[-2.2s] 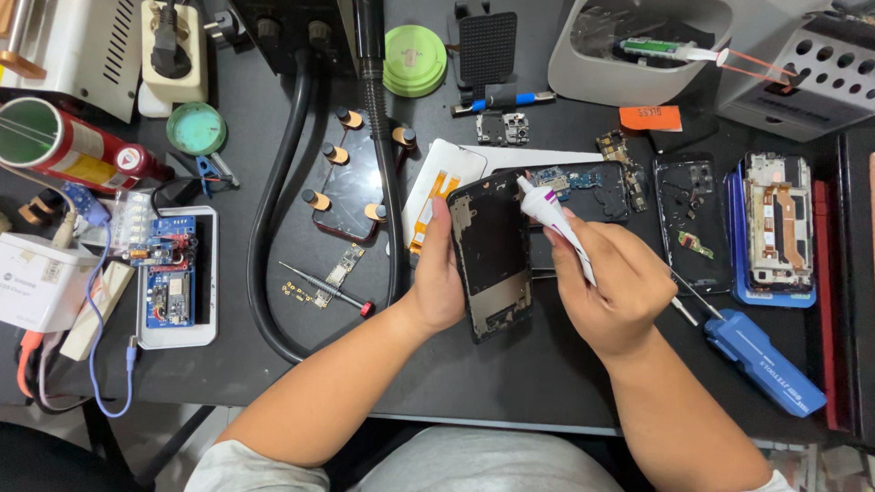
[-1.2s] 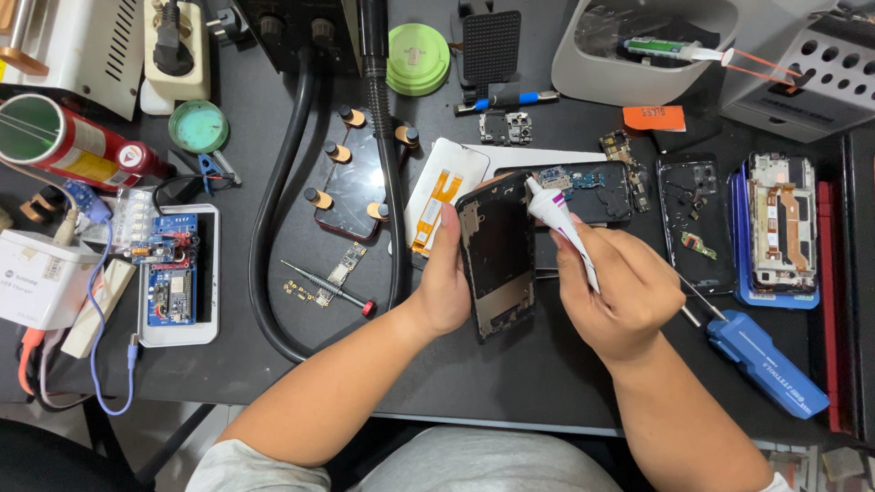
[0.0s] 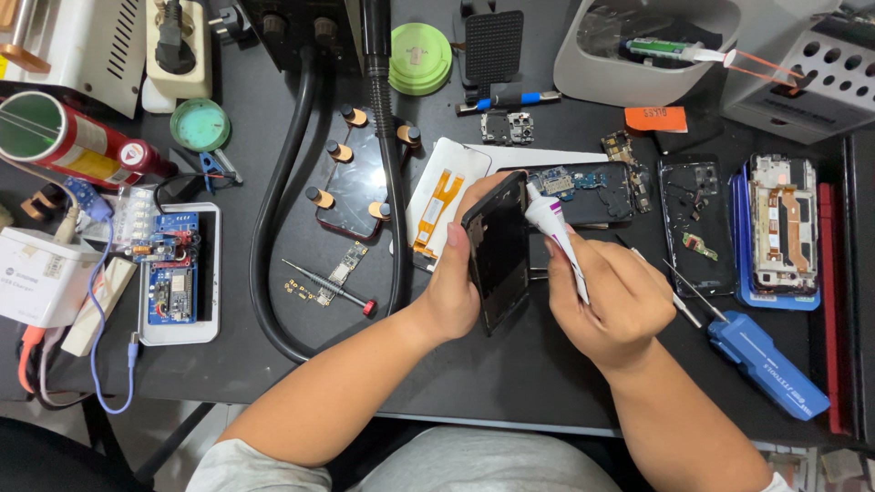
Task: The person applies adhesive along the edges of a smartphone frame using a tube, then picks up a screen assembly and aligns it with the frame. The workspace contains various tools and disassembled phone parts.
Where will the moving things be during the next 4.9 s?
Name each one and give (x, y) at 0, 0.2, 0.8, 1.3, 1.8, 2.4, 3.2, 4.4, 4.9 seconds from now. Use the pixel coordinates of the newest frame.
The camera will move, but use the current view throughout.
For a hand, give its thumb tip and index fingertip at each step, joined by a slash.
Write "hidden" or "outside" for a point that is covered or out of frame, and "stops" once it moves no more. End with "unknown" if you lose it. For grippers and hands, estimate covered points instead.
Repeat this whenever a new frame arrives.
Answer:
black smartphone frame: (498, 251) (498, 250) (490, 249) (485, 246) (478, 240) (464, 230) (424, 207) (401, 197) (413, 204)
white and purple glue tube: (556, 235) (555, 235) (547, 239) (541, 243) (533, 245) (525, 247) (512, 252) (569, 212) (572, 191)
left hand: (452, 223)/(517, 177) (452, 224)/(517, 176) (440, 227)/(506, 177) (431, 225)/(496, 175) (414, 219)/(480, 167) (391, 215)/(460, 159) (336, 207)/(408, 136) (297, 163)/(378, 113) (312, 166)/(395, 115)
right hand: (556, 238)/(565, 223) (553, 238)/(562, 226) (546, 243)/(556, 234) (545, 247)/(552, 239) (538, 250)/(544, 242) (530, 254)/(535, 240) (515, 260)/(517, 243) (568, 222)/(553, 208) (578, 205)/(558, 188)

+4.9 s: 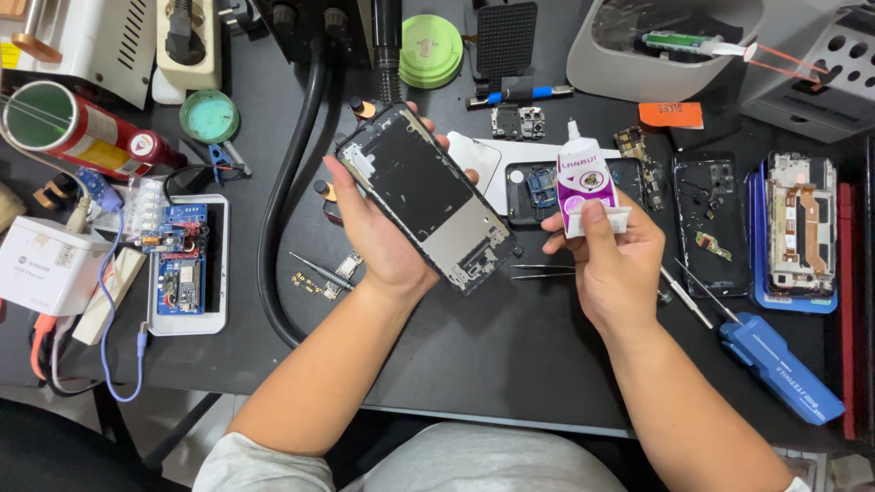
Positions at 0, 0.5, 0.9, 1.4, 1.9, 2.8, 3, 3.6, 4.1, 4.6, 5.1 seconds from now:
black smartphone frame: (424, 197) (461, 215) (474, 224) (463, 219) (462, 220) (458, 216) (458, 216) (451, 212) (441, 204) (400, 184) (395, 180)
white and purple glue tube: (587, 186) (560, 206) (555, 211) (530, 232) (526, 234) (527, 236) (527, 236) (527, 235) (524, 237) (533, 225) (545, 213)
left hand: (323, 156)/(407, 106) (380, 173)/(461, 134) (399, 190)/(478, 166) (382, 205)/(453, 159) (385, 208)/(454, 158) (383, 208)/(446, 151) (381, 210)/(443, 149) (374, 208)/(436, 148) (361, 208)/(424, 144) (295, 190)/(370, 108) (286, 169)/(355, 97)
right hand: (592, 200)/(572, 183) (557, 212)/(555, 198) (555, 218)/(558, 202) (532, 237)/(539, 215) (529, 239)/(533, 218) (531, 242)/(535, 221) (529, 240)/(536, 219) (529, 242)/(533, 222) (529, 244)/(533, 224) (532, 232)/(546, 208) (542, 219)/(551, 203)

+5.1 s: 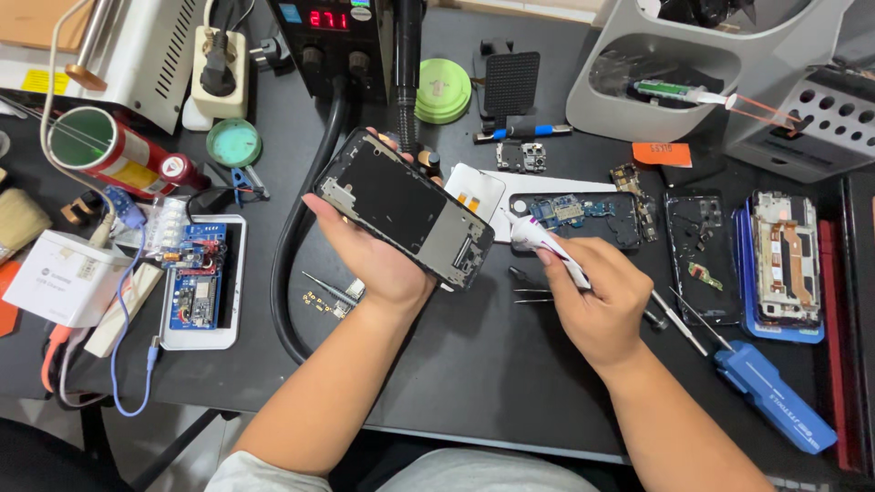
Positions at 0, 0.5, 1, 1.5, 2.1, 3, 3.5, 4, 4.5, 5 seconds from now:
black smartphone frame: (405, 209) (403, 210) (411, 215) (416, 218) (415, 216) (412, 213) (415, 215) (408, 207) (428, 210) (451, 219)
white and purple glue tube: (547, 245) (543, 250) (532, 262) (530, 261) (529, 262) (528, 262) (527, 262) (549, 260) (643, 209) (596, 245)
left hand: (304, 195)/(371, 132) (302, 191)/(373, 132) (314, 216)/(384, 146) (324, 220)/(389, 144) (326, 221)/(392, 151) (325, 228)/(387, 152) (335, 232)/(393, 154) (314, 209)/(388, 137) (333, 163)/(415, 122) (373, 148)/(477, 140)
right hand: (544, 250)/(552, 235) (542, 256)/(552, 240) (529, 268)/(539, 249) (529, 267)/(537, 248) (529, 267)/(537, 250) (530, 268)/(535, 254) (530, 267)/(531, 254) (554, 264)/(563, 258) (677, 226)/(641, 211) (592, 252)/(584, 242)

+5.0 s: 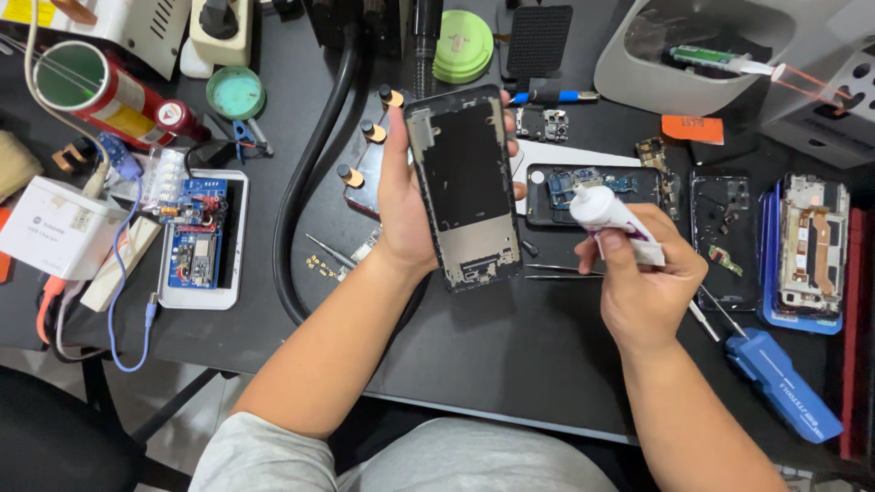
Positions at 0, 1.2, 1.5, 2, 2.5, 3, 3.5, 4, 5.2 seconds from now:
black smartphone frame: (465, 187) (494, 217) (514, 251) (514, 248) (521, 249) (531, 258) (533, 262) (533, 263) (490, 217)
white and purple glue tube: (612, 223) (634, 191) (658, 181) (653, 192) (651, 192) (588, 231) (584, 236) (585, 240) (615, 163)
left hand: (386, 105)/(499, 102) (443, 127)/(542, 141) (474, 149)/(575, 181) (475, 150)/(574, 179) (483, 160)/(576, 185) (508, 185)/(566, 204) (514, 194)/(568, 203) (515, 196)/(572, 206) (440, 136)/(543, 150)
right hand: (608, 230)/(601, 219) (642, 200)/(628, 191) (672, 193)/(657, 180) (665, 195)/(648, 182) (654, 194)/(643, 185) (588, 231)/(606, 219) (582, 234)/(604, 234) (582, 239)/(604, 233) (616, 196)/(635, 155)

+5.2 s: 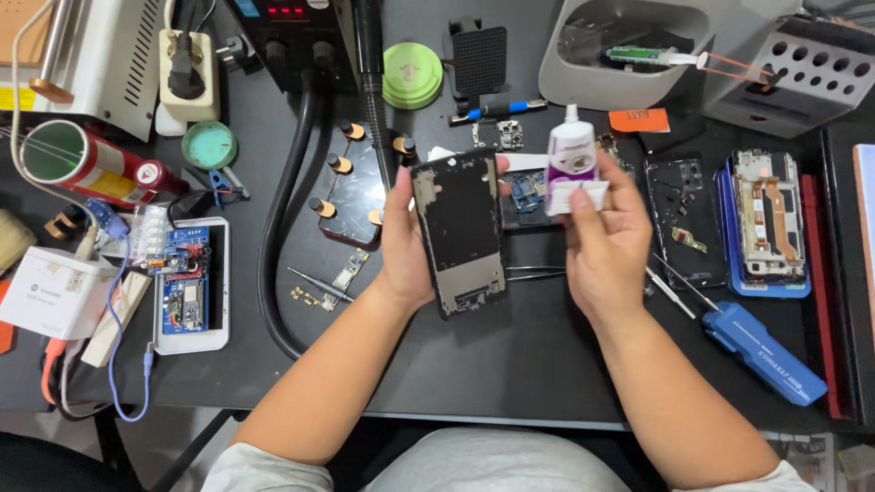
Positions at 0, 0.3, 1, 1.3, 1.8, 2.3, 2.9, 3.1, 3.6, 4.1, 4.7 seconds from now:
black smartphone frame: (459, 231) (474, 244) (472, 237) (494, 253) (500, 270) (499, 267) (500, 268) (500, 270) (497, 270) stops
white and purple glue tube: (573, 164) (524, 172) (504, 158) (534, 186) (547, 206) (544, 204) (545, 203) (548, 205) (549, 210) (551, 215) (548, 217)
small black glue tube cap: hidden hidden hidden (605, 156) (592, 125) (584, 130) (585, 130) (573, 143) (550, 164) (555, 175) (549, 173)
left hand: (401, 162)/(499, 162) (424, 179)/(510, 174) (421, 176)/(519, 164) (465, 208)/(543, 180) (482, 232)/(557, 222) (481, 233)/(555, 224) (483, 233)/(558, 224) (486, 238)/(556, 229) (462, 212)/(556, 206) (462, 207)/(558, 210) (454, 202)/(557, 208)
right hand: (578, 195)/(590, 154) (528, 209)/(545, 184) (515, 258)/(509, 237) (599, 165)/(608, 146) (586, 136)/(593, 123) (575, 139)/(585, 126) (576, 139)/(586, 125) (568, 156)/(575, 135) (559, 177)/(553, 163) (554, 167)/(552, 170) (558, 173)/(548, 177)

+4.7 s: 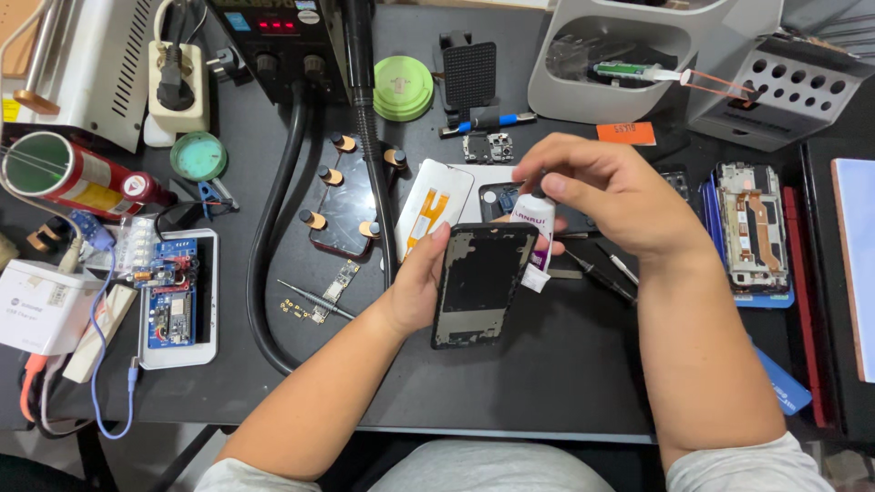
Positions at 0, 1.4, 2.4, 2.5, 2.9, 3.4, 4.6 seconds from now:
black smartphone frame: (481, 283) (437, 221) (438, 201) (437, 200) (411, 198) (399, 194) (358, 180)
white and purple glue tube: (535, 231) (531, 134) stops
small black glue tube cap: (536, 187) (494, 139) (485, 142) stops
left hand: (443, 215)/(545, 221) (367, 168)/(456, 144) (391, 199)/(430, 168) (390, 197)/(430, 165) (355, 166)/(428, 137) (338, 161)/(418, 127) (291, 156)/(379, 118)
right hand: (546, 187)/(535, 190) (512, 140)/(529, 92) (456, 293)/(522, 219) (454, 292)/(520, 217) (554, 271)/(576, 242) (568, 262)/(563, 243) (494, 265)/(475, 224)

